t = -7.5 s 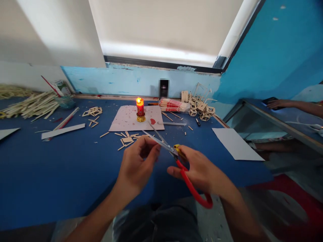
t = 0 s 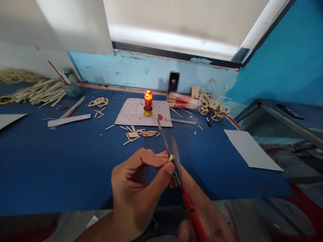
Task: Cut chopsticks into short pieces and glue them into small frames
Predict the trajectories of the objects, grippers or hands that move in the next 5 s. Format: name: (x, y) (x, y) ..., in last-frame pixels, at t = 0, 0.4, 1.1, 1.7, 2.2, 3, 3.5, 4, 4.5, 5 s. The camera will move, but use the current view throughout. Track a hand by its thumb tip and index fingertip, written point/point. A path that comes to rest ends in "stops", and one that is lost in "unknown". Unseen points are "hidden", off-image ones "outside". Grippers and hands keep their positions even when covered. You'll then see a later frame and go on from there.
scissors with red and yellow handles: (194, 165) (183, 183) (211, 171) (233, 153) (232, 142) (224, 163) (190, 179) (186, 180) (182, 183) (183, 183)
short chopstick piece: (171, 159) (175, 158) (166, 152) (177, 163) (183, 167) (181, 178) (173, 165) (171, 163) (166, 161) (170, 163)
left hand: (171, 163)/(167, 168) (175, 163)/(172, 168) (163, 154)/(169, 151) (170, 163)/(175, 163) (176, 175)/(183, 170) (184, 183)/(179, 184) (177, 173)/(174, 177) (175, 171)/(171, 175) (169, 165)/(168, 167) (175, 167)/(169, 171)

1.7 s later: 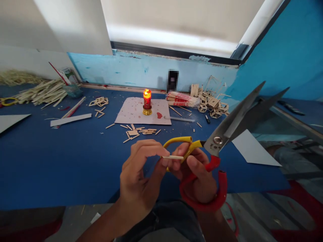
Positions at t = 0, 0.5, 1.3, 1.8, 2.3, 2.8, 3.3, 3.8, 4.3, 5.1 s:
scissors with red and yellow handles: (216, 143) (217, 134) (211, 153) (182, 170) (179, 172) (175, 174) (175, 173) (181, 154) (196, 139) (197, 136)
short chopstick piece: (173, 157) (178, 162) (177, 172) (169, 160) (166, 158) (162, 156) (166, 157) (169, 157) (147, 147) (104, 134)
left hand: (166, 157)/(171, 157) (172, 169)/(179, 164) (180, 176)/(176, 178) (172, 166)/(170, 170) (170, 164)/(167, 169) (165, 159)/(164, 161) (170, 161)/(165, 165) (172, 160)/(171, 163) (147, 149)/(148, 150) (104, 136)/(104, 136)
right hand: (187, 157)/(181, 157) (179, 148)/(182, 146) (174, 159)/(177, 160) (185, 190)/(169, 178) (176, 189)/(165, 185) (167, 185)/(166, 184) (174, 196)/(158, 165) (170, 160)/(177, 178) (190, 144)/(203, 148) (193, 140)/(205, 140)

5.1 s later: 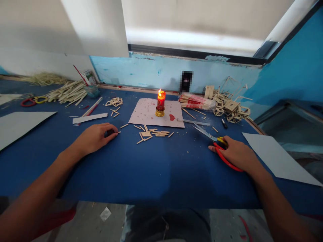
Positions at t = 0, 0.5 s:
short chopstick piece: (119, 132) (125, 124)
left hand: (119, 134)/(119, 134) (124, 124)/(122, 125)

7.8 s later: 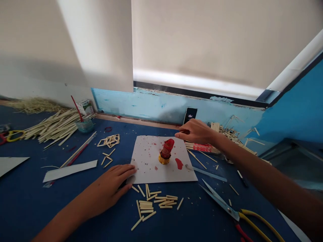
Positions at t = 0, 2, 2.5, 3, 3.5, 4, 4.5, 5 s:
short chopstick piece: hidden hidden (115, 195) (120, 192) (117, 199) (127, 188) (127, 181) (128, 180)
translucent hot glue stick: (207, 173) (207, 173) (204, 169) (225, 168) (214, 153) (203, 141) (202, 141) (204, 139)
left hand: (131, 184)/(138, 171) (127, 187)/(137, 170) (126, 177)/(131, 167) (116, 191)/(116, 194) (111, 201)/(110, 204) (125, 190)/(122, 192) (126, 183)/(129, 180) (125, 183)/(128, 179)
right hand: (176, 135)/(192, 135) (205, 168)/(201, 166) (207, 171)/(207, 172) (218, 159)/(214, 157) (220, 150)/(213, 148) (190, 141)/(189, 139) (189, 141)/(189, 143) (196, 137)/(195, 139)

